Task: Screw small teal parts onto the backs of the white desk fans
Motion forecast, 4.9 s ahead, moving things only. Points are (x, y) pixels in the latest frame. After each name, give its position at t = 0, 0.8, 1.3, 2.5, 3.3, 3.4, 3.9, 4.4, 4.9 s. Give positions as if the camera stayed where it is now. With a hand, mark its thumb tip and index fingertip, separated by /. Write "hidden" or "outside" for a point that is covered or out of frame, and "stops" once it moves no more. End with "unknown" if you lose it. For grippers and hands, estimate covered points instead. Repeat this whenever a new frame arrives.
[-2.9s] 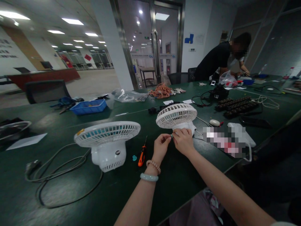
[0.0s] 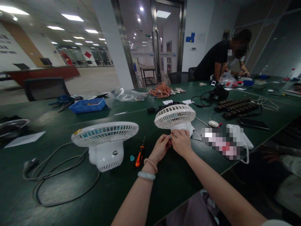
orange and black screwdriver: (140, 156) (140, 156) (139, 153) (149, 154) (148, 151) stops
left hand: (170, 136)/(170, 140) (143, 168)/(138, 158) (145, 158)/(143, 153) (149, 154)/(150, 157) (140, 157)/(139, 150) (140, 156)/(139, 150) (137, 150)/(143, 149) (139, 154)/(139, 144) (137, 151)/(141, 142)

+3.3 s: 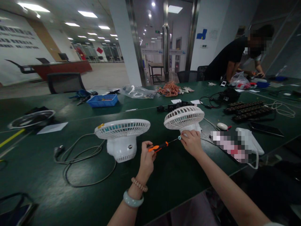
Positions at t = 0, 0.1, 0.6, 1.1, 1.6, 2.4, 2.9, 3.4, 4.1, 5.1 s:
left hand: (152, 151)/(152, 145) (152, 150)/(151, 145) (150, 144)/(155, 145) (151, 149)/(151, 139) (150, 145)/(153, 138) (150, 145)/(153, 139) (152, 147)/(154, 139) (152, 146)/(155, 143) (152, 146)/(155, 143) (151, 148)/(153, 141)

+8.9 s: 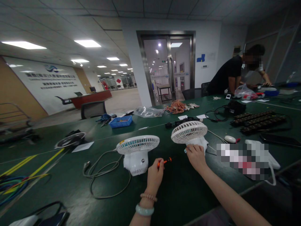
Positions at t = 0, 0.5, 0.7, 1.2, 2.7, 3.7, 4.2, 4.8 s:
cream-white desk fan: (190, 135) (192, 135) (192, 135) (192, 136) (191, 140) (194, 139) (196, 139) (197, 140)
small pale teal knob: (185, 151) (186, 150) (186, 150) hidden hidden hidden (185, 157) (185, 157)
left hand: (163, 161)/(164, 161) (168, 169)/(167, 166) (169, 167)/(167, 160) (189, 147)/(186, 144) (192, 154)/(194, 148) (191, 158)/(194, 156) (150, 166)/(150, 158) (145, 168)/(131, 160)
right hand: (188, 151)/(186, 150) (189, 151)/(186, 149) (190, 152)/(185, 148) (205, 146)/(207, 142) (201, 146)/(205, 142) (210, 144)/(209, 146) (200, 155)/(206, 145) (156, 174)/(154, 170)

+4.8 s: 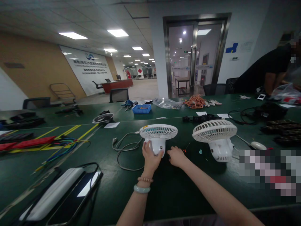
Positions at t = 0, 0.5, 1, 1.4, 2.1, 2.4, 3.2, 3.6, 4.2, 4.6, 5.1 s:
left hand: (161, 151)/(150, 141) (163, 152)/(150, 142) (161, 151)/(152, 143) (162, 149)/(152, 142) (163, 149)/(153, 142) (163, 149)/(153, 143) (167, 154)/(167, 147) (167, 153)/(168, 148) (167, 155)/(169, 149) (168, 156)/(170, 148) (168, 157)/(171, 148)
right hand: (170, 159)/(168, 155) (172, 151)/(169, 148) (170, 151)/(166, 147) (169, 152)/(166, 150) (168, 151)/(167, 149) (168, 152)/(167, 151) (170, 156)/(168, 149) (174, 157)/(173, 151) (176, 160)/(174, 157) (177, 153)/(175, 150) (182, 154)/(180, 150)

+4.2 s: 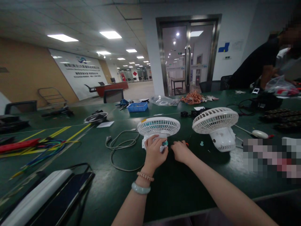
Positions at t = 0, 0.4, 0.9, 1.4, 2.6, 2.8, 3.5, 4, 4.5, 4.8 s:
right hand: (176, 152)/(174, 151) (177, 145)/(175, 143) (182, 146)/(180, 142) (184, 149)/(180, 144) (176, 138)/(173, 139) (173, 139)/(171, 140) (172, 141)/(170, 141) (170, 141)/(168, 141) stops

